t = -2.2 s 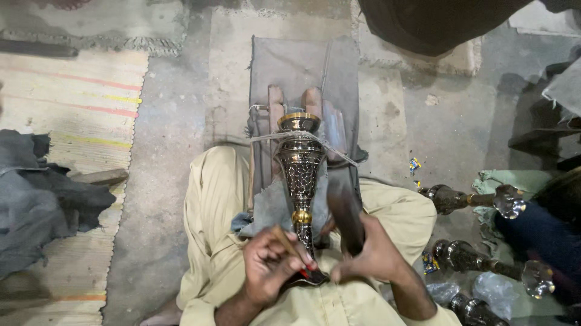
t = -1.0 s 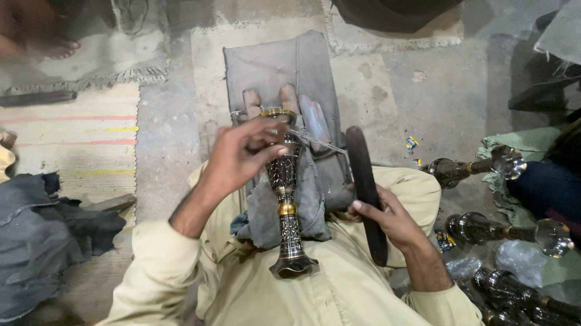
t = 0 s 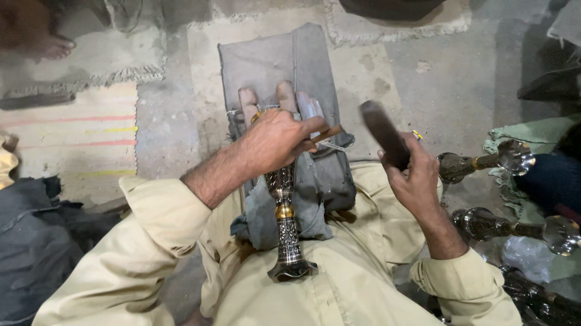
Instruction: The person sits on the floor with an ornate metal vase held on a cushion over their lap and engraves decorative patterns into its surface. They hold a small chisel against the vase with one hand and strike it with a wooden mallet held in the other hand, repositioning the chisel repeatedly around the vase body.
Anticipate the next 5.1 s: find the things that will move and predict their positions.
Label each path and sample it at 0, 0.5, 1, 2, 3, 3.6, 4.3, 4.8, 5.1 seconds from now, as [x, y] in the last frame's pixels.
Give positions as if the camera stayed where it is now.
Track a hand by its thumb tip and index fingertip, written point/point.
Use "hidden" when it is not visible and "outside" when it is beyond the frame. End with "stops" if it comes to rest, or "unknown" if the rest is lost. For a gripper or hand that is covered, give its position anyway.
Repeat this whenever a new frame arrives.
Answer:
small chisel with wooden handle: [320, 137] [322, 136] [323, 136] [310, 132] [311, 132] [307, 129] [298, 132] stops
dark wooden mallet stick: [389, 140] [378, 143] [393, 139] [415, 117] [393, 120] [397, 119] [378, 119] [375, 116] [403, 94]
left hand: [313, 147]/[320, 128] [313, 146]/[323, 125] [311, 149]/[324, 126] [306, 147]/[308, 124] [304, 147]/[309, 124] [302, 144]/[308, 120] [292, 148]/[296, 122] stops
right hand: [383, 153]/[393, 136] [380, 157]/[388, 142] [383, 159]/[395, 144] [385, 140]/[395, 127] [389, 143]/[394, 126] [393, 139]/[403, 120] [390, 129]/[385, 113] [381, 125]/[390, 114] [382, 122]/[394, 109]

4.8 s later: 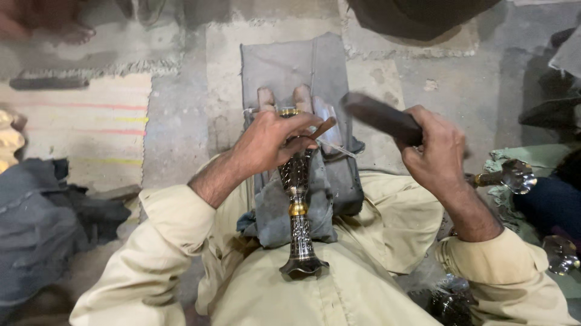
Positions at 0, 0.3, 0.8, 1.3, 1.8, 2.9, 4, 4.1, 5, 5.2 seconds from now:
small chisel with wooden handle: [320, 130] [320, 130] [318, 131] [307, 130] [308, 130] [303, 131] [293, 132] [295, 132] [293, 135] [290, 133]
dark wooden mallet stick: [393, 123] [422, 104] [426, 112] [401, 117] [397, 110] [399, 109] [398, 99] [383, 86] [386, 103] [389, 88]
left hand: [313, 145]/[320, 121] [314, 147]/[321, 120] [309, 143]/[318, 122] [303, 147]/[306, 121] [302, 146]/[307, 120] [297, 144]/[300, 123] [291, 146]/[292, 124] [292, 146]/[292, 123] [285, 146]/[289, 127] [287, 145]/[287, 127]
right hand: [398, 131]/[409, 122] [400, 129]/[412, 118] [410, 129]/[414, 114] [406, 122]/[407, 105] [399, 118]/[399, 102] [405, 119]/[405, 99] [395, 105]/[385, 88] [392, 103]/[387, 86] [393, 113]/[385, 93] [391, 103]/[392, 84]

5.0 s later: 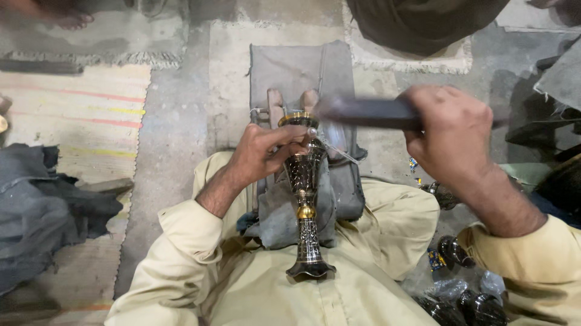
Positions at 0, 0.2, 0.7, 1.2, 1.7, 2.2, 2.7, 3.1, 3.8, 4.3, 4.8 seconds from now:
small chisel with wooden handle: [308, 138] [304, 135] [290, 135] [289, 139] [290, 138] [288, 138] [274, 141] [273, 141] [273, 142] [269, 143] [251, 139]
dark wooden mallet stick: [404, 113] [411, 99] [383, 97] [404, 95] [404, 96] [394, 93] [381, 90] [375, 81] [362, 82] [384, 75] [380, 108]
left hand: [298, 148]/[304, 129] [300, 147]/[303, 130] [290, 149]/[289, 127] [290, 148]/[287, 132] [289, 150]/[288, 131] [286, 145]/[291, 131] [281, 150]/[275, 134] [277, 148]/[274, 134] [274, 150]/[270, 135] [272, 150]/[269, 134] [261, 144]/[252, 136]
right hand: [410, 123]/[404, 104] [411, 113]/[415, 95] [393, 108]/[396, 88] [385, 102]/[377, 90] [390, 101]/[381, 87] [388, 94]/[383, 81] [372, 97]/[362, 78] [356, 85]/[353, 81] [343, 85]/[338, 76] [344, 84]/[340, 79] [372, 115]/[363, 103]

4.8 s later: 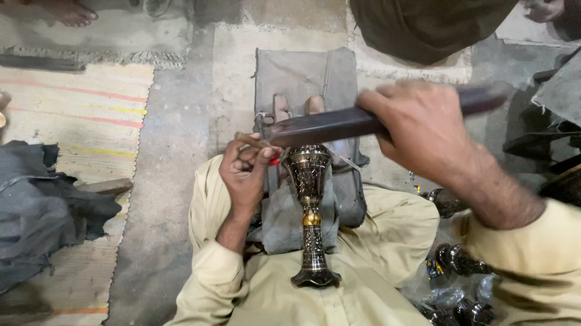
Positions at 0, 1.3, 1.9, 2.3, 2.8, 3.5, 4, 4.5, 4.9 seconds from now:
small chisel with wooden handle: [257, 144] [355, 148] [358, 151] [357, 152] [352, 151] [341, 150] [329, 150] [317, 151] [310, 154]
dark wooden mallet stick: [389, 118] [389, 176] [421, 165] [434, 166] [424, 166] [437, 155] [442, 139] [430, 145] [419, 138]
left hand: [267, 150]/[259, 141] [348, 162]/[354, 139] [344, 160]/[355, 144] [341, 161]/[353, 145] [336, 160]/[349, 145] [322, 156]/[340, 140] [313, 158]/[327, 142] [302, 155]/[317, 142] [297, 155]/[308, 141]
right hand: [380, 124]/[373, 113] [381, 200]/[389, 183] [426, 178]/[438, 158] [424, 177]/[439, 162] [424, 175]/[437, 160] [430, 168]/[439, 148] [433, 150]/[448, 135] [426, 145]/[421, 129] [412, 129]/[412, 117]

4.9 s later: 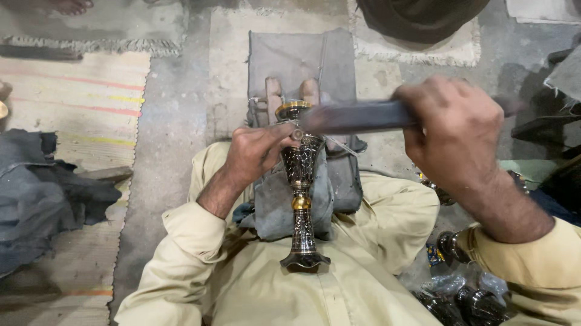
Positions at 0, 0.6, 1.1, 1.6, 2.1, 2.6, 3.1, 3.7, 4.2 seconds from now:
small chisel with wooden handle: [297, 137] [277, 137] [265, 142] [256, 147] [259, 143] [269, 198] [280, 215] [298, 119] [330, 120]
dark wooden mallet stick: [406, 115] [413, 99] [398, 89] [384, 80] [389, 75] [350, 182] [321, 254] [375, 196] [399, 139]
left hand: [285, 137]/[294, 122] [278, 138]/[283, 120] [272, 140]/[275, 131] [269, 142]/[274, 135] [262, 142]/[259, 141] [278, 200]/[271, 197] [289, 220]/[280, 205] [302, 139]/[302, 115] [322, 138]/[328, 112]
right hand: [399, 106]/[397, 93] [383, 95]/[374, 88] [361, 87]/[355, 81] [337, 88]/[335, 83] [345, 89]/[337, 84] [348, 217]/[343, 195] [328, 267]/[329, 252] [353, 212]/[359, 200] [388, 164]/[394, 147]

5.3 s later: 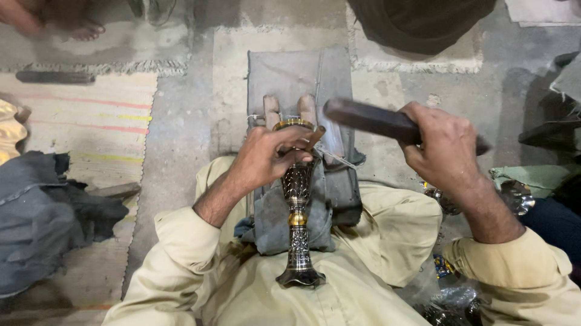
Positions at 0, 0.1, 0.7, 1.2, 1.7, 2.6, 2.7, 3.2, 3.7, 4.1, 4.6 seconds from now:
small chisel with wooden handle: [314, 139] [313, 139] [306, 138] [300, 140] [293, 138] [280, 144] [277, 146] [275, 233] [279, 220] [255, 164] [315, 147]
dark wooden mallet stick: [399, 126] [401, 129] [395, 117] [395, 113] [401, 106] [349, 81] [389, 97] [325, 276] [308, 281] [347, 238] [396, 167]
left hand: [310, 158]/[313, 132] [307, 158]/[309, 132] [303, 158]/[304, 130] [297, 158]/[299, 133] [291, 158]/[292, 135] [277, 158]/[280, 139] [275, 157]/[276, 141] [282, 239]/[278, 223] [286, 232]/[280, 214] [264, 177]/[260, 158] [309, 164]/[314, 138]
right hand: [406, 136]/[404, 117] [405, 137]/[403, 117] [402, 127]/[402, 105] [397, 121]/[393, 101] [397, 109]/[386, 96] [371, 100]/[362, 80] [375, 101]/[362, 88] [330, 279]/[324, 252] [318, 287]/[310, 269] [331, 264]/[339, 251] [383, 193]/[387, 174]

